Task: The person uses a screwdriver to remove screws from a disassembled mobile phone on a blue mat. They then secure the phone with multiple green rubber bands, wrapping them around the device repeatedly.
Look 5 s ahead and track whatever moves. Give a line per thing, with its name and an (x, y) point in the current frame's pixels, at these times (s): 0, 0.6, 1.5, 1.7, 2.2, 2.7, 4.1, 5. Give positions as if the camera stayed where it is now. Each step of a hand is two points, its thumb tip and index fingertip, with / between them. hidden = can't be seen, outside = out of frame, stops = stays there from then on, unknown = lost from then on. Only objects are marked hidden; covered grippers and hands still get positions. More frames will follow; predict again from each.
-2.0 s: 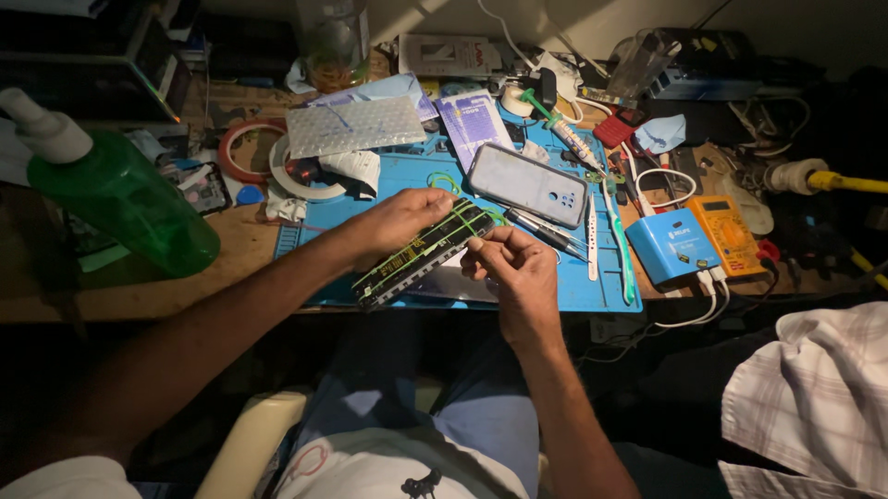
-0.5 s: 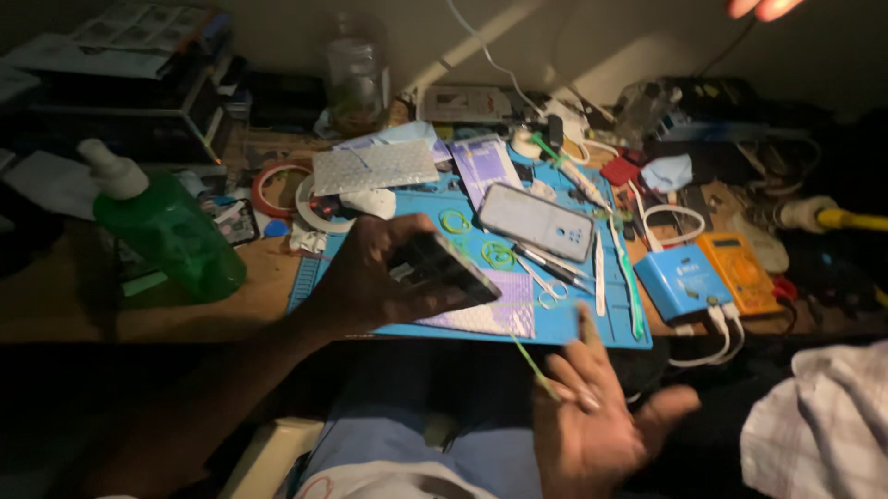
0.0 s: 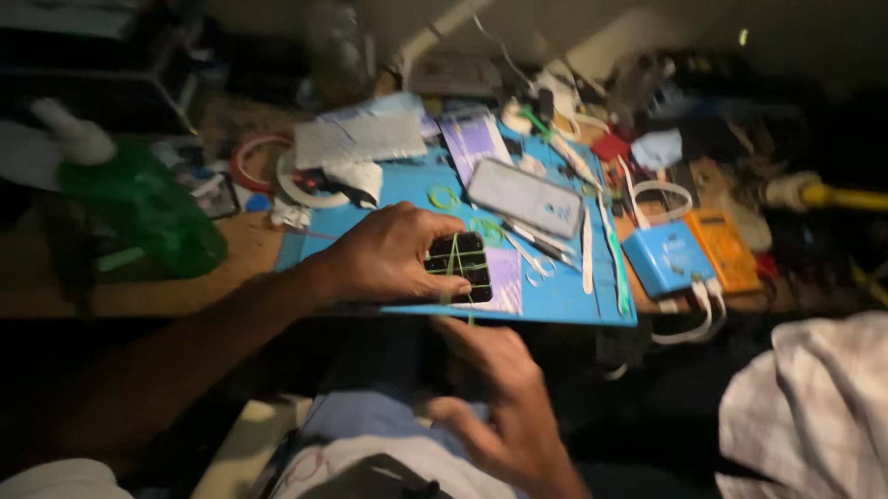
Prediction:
black disassembled phone: (437, 269) (391, 237) (427, 265) (418, 253) (433, 292) (441, 299) (358, 280) (388, 283)
green rubber band: (461, 277) (515, 338) (466, 267) (452, 215) (459, 236) (467, 242) (344, 220) (388, 223)
left hand: (453, 292)/(445, 262) (427, 236)/(429, 220) (449, 281)/(447, 244) (459, 236)/(457, 227) (445, 241)/(468, 233) (450, 246)/(474, 243) (326, 262)/(336, 236) (361, 256)/(374, 244)
right hand: (440, 397)/(457, 325) (626, 410)/(571, 406) (483, 312)/(485, 292) (512, 283)/(521, 270) (490, 260)/(494, 244) (491, 264)/(496, 249) (477, 219)/(475, 201) (448, 200)/(457, 198)

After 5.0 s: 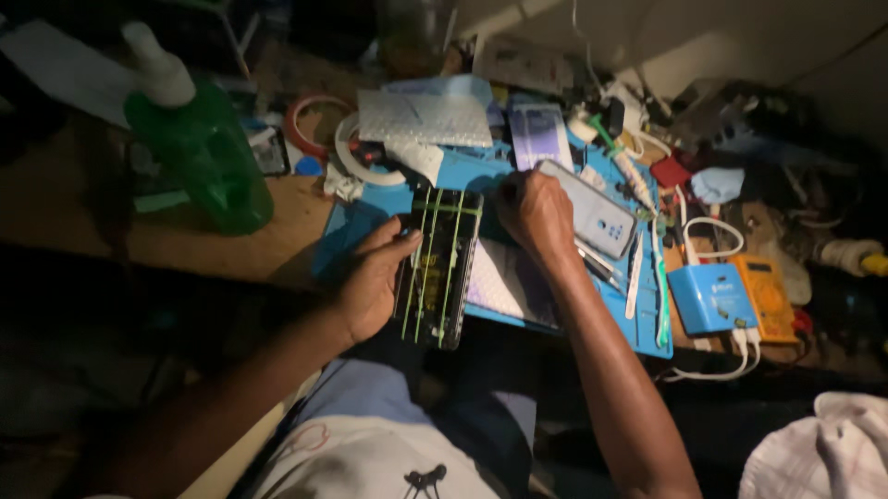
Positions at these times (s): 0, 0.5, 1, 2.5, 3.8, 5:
black disassembled phone: (437, 268) (433, 262) (442, 228) (509, 261) (479, 253) (463, 252)
green rubber band: (448, 208) (439, 203) (431, 170) hidden (419, 274) (397, 262)
green rubber band: hidden (553, 179) hidden (538, 261) (521, 250) (506, 302)
left hand: (415, 236)/(430, 227) (408, 226)/(419, 216) (408, 206)/(410, 197) (513, 260)/(545, 232) (520, 259)/(516, 238) (509, 273)/(509, 243)
right hand: (500, 194)/(509, 193) (553, 185)/(564, 168) (488, 290)/(491, 264) (553, 276)/(557, 266) (522, 285)/(515, 285) (524, 403)/(515, 368)

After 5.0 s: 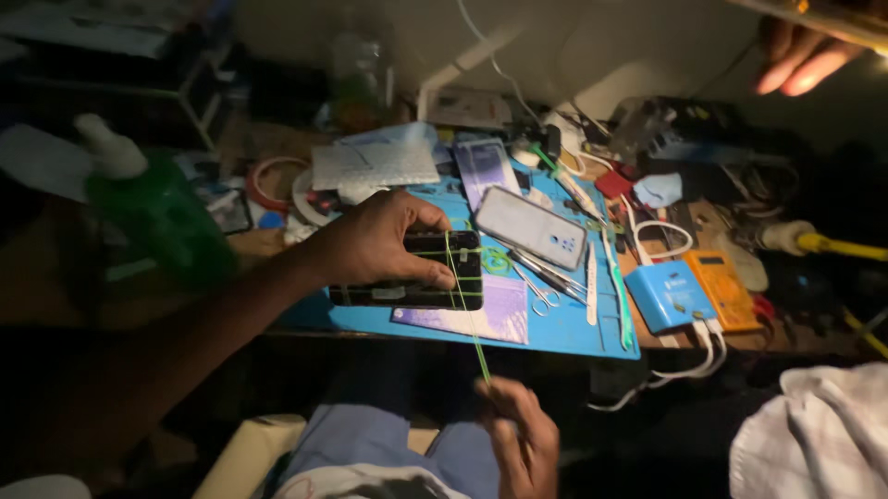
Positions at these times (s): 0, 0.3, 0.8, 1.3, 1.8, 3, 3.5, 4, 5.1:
black disassembled phone: (408, 273) (403, 237) (415, 272) (396, 247) (453, 269) (439, 292) (467, 302) (467, 304) (365, 272)
green rubber band: (344, 292) (341, 270) (339, 273) (337, 276) hidden (388, 341) (469, 359) (472, 359) (367, 329)
green rubber band: (468, 316) (477, 346) (504, 326) (453, 291) (498, 332) (473, 260) (465, 247) (459, 246) (361, 216)
left hand: (453, 287)/(452, 259) (440, 243)/(438, 225) (458, 297)/(445, 290) (441, 259)/(444, 237) (466, 281)/(465, 242) (460, 265)/(477, 220) (433, 250)/(451, 215) (427, 255)/(442, 221) (345, 261)/(366, 246)
right hand: (494, 414)/(486, 381) (522, 434)/(499, 430) (579, 349)/(495, 298) (456, 392)/(462, 372) (597, 397)/(540, 357) (506, 296)/(516, 265) (496, 305)/(494, 268) (496, 304)/(489, 270) (465, 238)/(460, 226)

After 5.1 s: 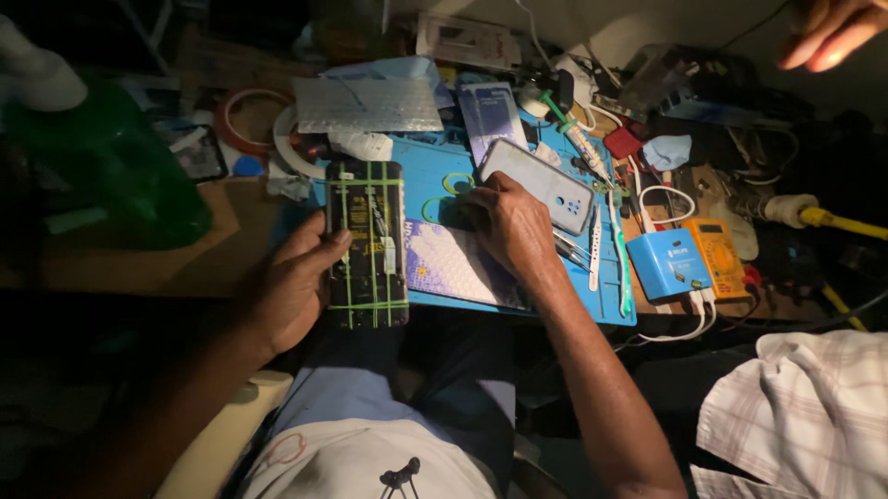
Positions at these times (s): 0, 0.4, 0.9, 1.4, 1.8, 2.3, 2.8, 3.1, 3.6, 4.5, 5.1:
black disassembled phone: (366, 244) (394, 247) (424, 269) (428, 285) (452, 270) (467, 284) (467, 251) (471, 252) (473, 234) (338, 194) (465, 342)
green rubber band: (368, 305) (389, 313) (413, 337) (408, 358) (394, 322) (401, 322) hidden hidden hidden (288, 254) (324, 256)
green rubber band: (364, 182) (403, 180) (433, 202) (445, 218) (493, 238) (514, 269) (503, 259) (511, 250) (524, 233) (383, 152) (428, 180)
green rubber band: hidden (471, 210) (464, 237) (494, 236) (522, 249) (557, 265) (528, 245) (481, 257) (494, 236) (463, 362) (459, 340)
left hand: (345, 232)/(367, 215) (375, 220)/(398, 218) (399, 230)/(431, 237) (414, 237)/(438, 244) (463, 243)/(465, 260) (482, 267)/(507, 255) (462, 266)/(459, 236) (467, 255)/(476, 227) (471, 237)/(494, 199) (374, 201)/(373, 181) (456, 328)/(457, 311)
right hand: (470, 210)/(465, 197) (479, 210)/(480, 208) (464, 228)/(462, 232) (535, 229)/(521, 234) (494, 288)/(496, 276) (584, 284)/(556, 236) (507, 271)/(538, 226) (480, 273)/(507, 225) (494, 268)/(497, 262) (499, 421)/(501, 416) (540, 363)/(482, 329)

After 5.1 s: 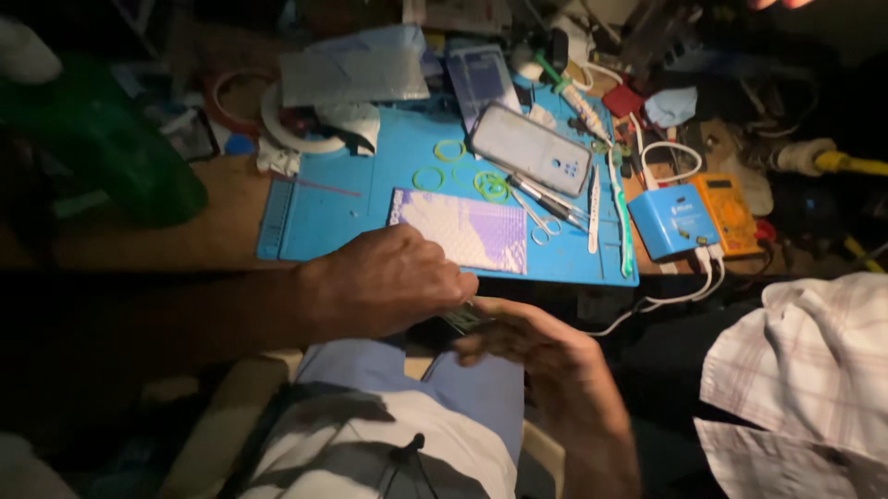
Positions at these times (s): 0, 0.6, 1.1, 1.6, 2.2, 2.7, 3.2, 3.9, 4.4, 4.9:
black disassembled phone: (455, 313) (400, 192) (464, 312) (413, 222) (449, 267) (425, 270) (438, 270) (445, 276) (445, 283) (452, 272)
green rubber band: (309, 231) (339, 232) (344, 241) (349, 250) (355, 275) (359, 295) (396, 320) (414, 331) (419, 332) (427, 321)
green rubber band: (409, 149) (451, 171) (459, 191) (467, 210) (470, 267) (479, 266) (475, 229) (471, 222) (471, 225) (476, 215)
green rubber band: (459, 317) (457, 303) (452, 297) (446, 290) (478, 355) (445, 275) (448, 255) (452, 261) (455, 257) (461, 247)
left hand: (447, 300)/(447, 282) (416, 207)/(417, 190) (433, 289)/(432, 279) (426, 238)/(433, 217) (436, 287)/(440, 261) (441, 290)/(451, 266) (445, 268)/(456, 254) (446, 267)/(457, 256) (447, 259)/(470, 261) (454, 251)/(472, 248)
right hand: (526, 327)/(472, 299) (473, 421)/(477, 398) (633, 355)/(501, 290) (440, 400)/(452, 372) (648, 384)/(512, 297) (447, 338)/(445, 320) (477, 287)/(502, 271) (490, 281)/(515, 257) (488, 264)/(517, 243) (488, 270)/(517, 239)

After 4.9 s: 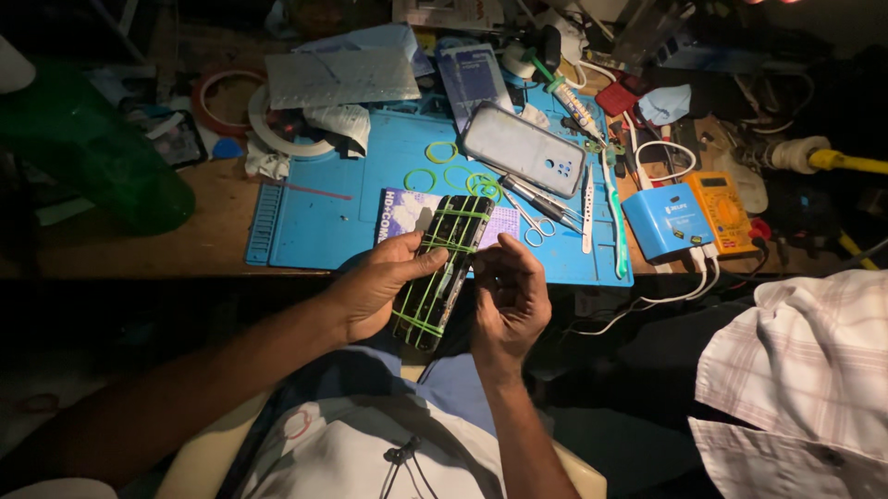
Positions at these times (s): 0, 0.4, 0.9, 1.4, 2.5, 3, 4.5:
black disassembled phone: (441, 272) (446, 265) (433, 279) (427, 254) (318, 214) (351, 216) (380, 188)
green rubber band: (418, 323) (426, 323) (423, 340) (410, 312) (334, 275) (354, 276) (413, 240)
green rubber band: (463, 213) (468, 210) (446, 224) (439, 193) (298, 148) (346, 152) (347, 134)
green rubber band: (450, 247) (452, 245) (438, 260) (430, 233) (310, 191) (348, 190) (370, 168)
green rubber band: hidden hidden hidden hidden (478, 190) (458, 163) hidden
left hand: (442, 251)/(461, 247) (427, 262)/(436, 223) (397, 259)/(399, 251) (397, 238)/(408, 208) (302, 226)/(301, 161) (338, 229)/(341, 175) (304, 203)/(387, 169)
right hand: (477, 269)/(505, 236) (471, 281)/(490, 239) (455, 291)/(467, 254) (455, 265)/(471, 225) (487, 201)/(483, 188) (473, 168)/(469, 164) (400, 273)/(461, 197)

